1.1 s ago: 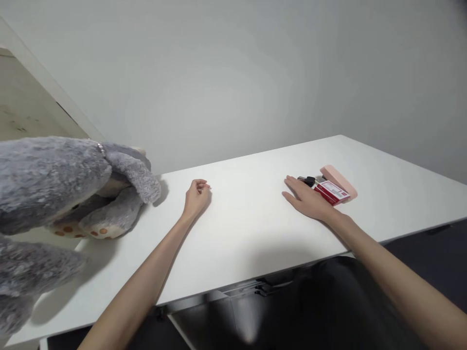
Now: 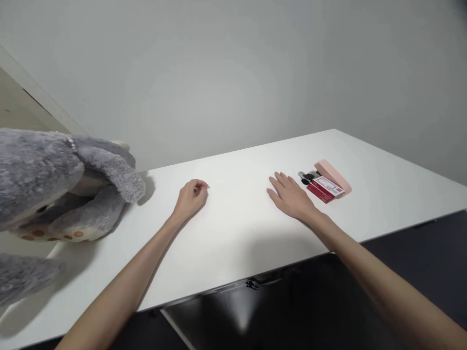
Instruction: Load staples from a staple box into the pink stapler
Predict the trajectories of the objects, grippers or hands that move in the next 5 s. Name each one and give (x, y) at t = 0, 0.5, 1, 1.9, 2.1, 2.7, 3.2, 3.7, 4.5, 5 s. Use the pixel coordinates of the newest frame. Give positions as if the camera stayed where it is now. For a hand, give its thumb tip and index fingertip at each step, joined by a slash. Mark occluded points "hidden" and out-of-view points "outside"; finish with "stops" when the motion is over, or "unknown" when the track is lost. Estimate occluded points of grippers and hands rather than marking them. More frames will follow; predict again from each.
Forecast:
left hand: (205, 189)/(207, 188) (209, 194)/(213, 193) (211, 197)/(216, 197) stops
right hand: (269, 190)/(270, 180) (269, 191)/(269, 180) (270, 190)/(270, 180) (270, 191)/(269, 181) (270, 191)/(269, 181) (270, 191)/(270, 181) (270, 191)/(269, 182) (270, 191)/(269, 181) (266, 205)/(269, 189) unknown

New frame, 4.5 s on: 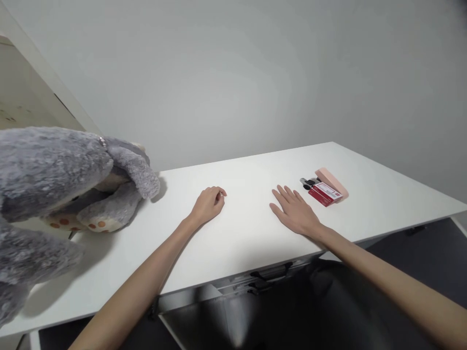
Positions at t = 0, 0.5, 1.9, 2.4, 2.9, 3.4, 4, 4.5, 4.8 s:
pink stapler: (332, 182) (332, 182) (270, 189) (260, 194) stops
red and white staple box: (328, 192) (328, 192) (267, 204) (252, 208) (194, 203) (189, 206) (207, 205) stops
red and white staple box: (324, 195) (324, 195) (265, 208) (252, 214) (194, 208) (188, 211) (194, 205) (195, 207) (197, 208)
red and white staple box: (320, 198) (320, 198) (263, 212) (253, 218) (195, 213) (187, 215) (188, 210) (184, 211) (186, 213)
black binder clip: (308, 184) (308, 184) (258, 193) (248, 197) stops
left hand: (222, 198)/(226, 199) (221, 198)/(225, 199) (257, 224)/(248, 200) (255, 225)/(246, 196) (197, 216)/(187, 195) (191, 218)/(184, 195) (195, 218)/(183, 193) (191, 217)/(185, 198) (195, 218)/(194, 204)

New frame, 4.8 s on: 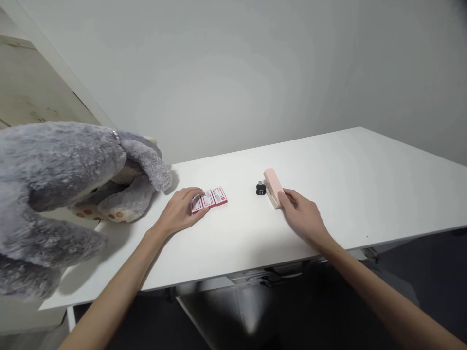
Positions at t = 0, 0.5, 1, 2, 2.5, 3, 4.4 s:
pink stapler: (274, 187) (274, 187) (275, 186) (263, 184) (254, 189) (252, 191) (249, 195)
red and white staple box: (219, 196) (221, 197) (210, 196) stops
left hand: (206, 209)/(204, 195) (216, 213)/(222, 196) (252, 207)/(260, 189) (232, 198)/(233, 186) (245, 198)/(242, 195) (251, 202)/(241, 204) (248, 208)/(249, 209)
right hand: (282, 193)/(277, 192) (282, 193)/(277, 193) (281, 191)/(275, 191) (263, 191)/(264, 181) (252, 195)/(250, 191) (253, 191)/(246, 186) (251, 196)/(239, 194)

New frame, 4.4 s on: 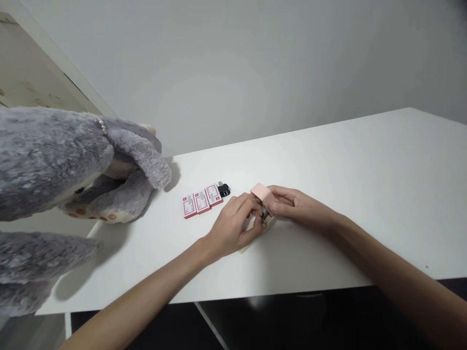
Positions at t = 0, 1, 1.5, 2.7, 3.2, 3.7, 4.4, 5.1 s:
pink stapler: (263, 204) (263, 207) (262, 211) (267, 189) (223, 177) stops
small silver staple strip: hidden hidden (247, 205) hidden hidden (236, 213) hidden hidden
left hand: (260, 218)/(261, 218) (257, 220)/(260, 218) (245, 203)/(242, 205) (258, 210)/(245, 222) (242, 195)/(237, 212) (229, 190)/(244, 193) (244, 193)/(255, 200) (219, 216)/(218, 200)
right hand: (266, 206)/(249, 199) (266, 207)/(249, 202) (266, 207)/(249, 201) (265, 190)/(263, 181) (233, 176)/(234, 162) (243, 212)/(240, 203) (262, 186)/(260, 186) (258, 204)/(258, 203)

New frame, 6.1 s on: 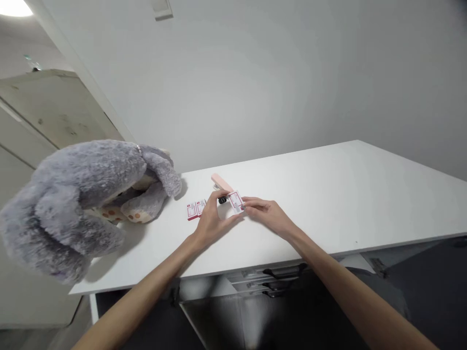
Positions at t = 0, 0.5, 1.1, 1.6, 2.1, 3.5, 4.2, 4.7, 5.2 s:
red and white staple box: (236, 201) (240, 204) (235, 200) (238, 200) (236, 199) (223, 193) (214, 203) stops
left hand: (240, 215)/(228, 194) (236, 202)/(236, 194) (230, 196)/(228, 194) (234, 200)/(228, 200) (232, 199)/(225, 195) (227, 207)/(222, 183) (217, 213)/(212, 191) (219, 213)/(211, 219) (220, 220)/(210, 229)
right hand: (245, 209)/(241, 207) (245, 209)/(243, 208) (246, 203)/(243, 202) (247, 203)/(247, 203) (251, 197)/(250, 197) (247, 198)/(246, 201) (246, 199)/(246, 203) (244, 201)/(245, 206) (244, 203)/(244, 210)

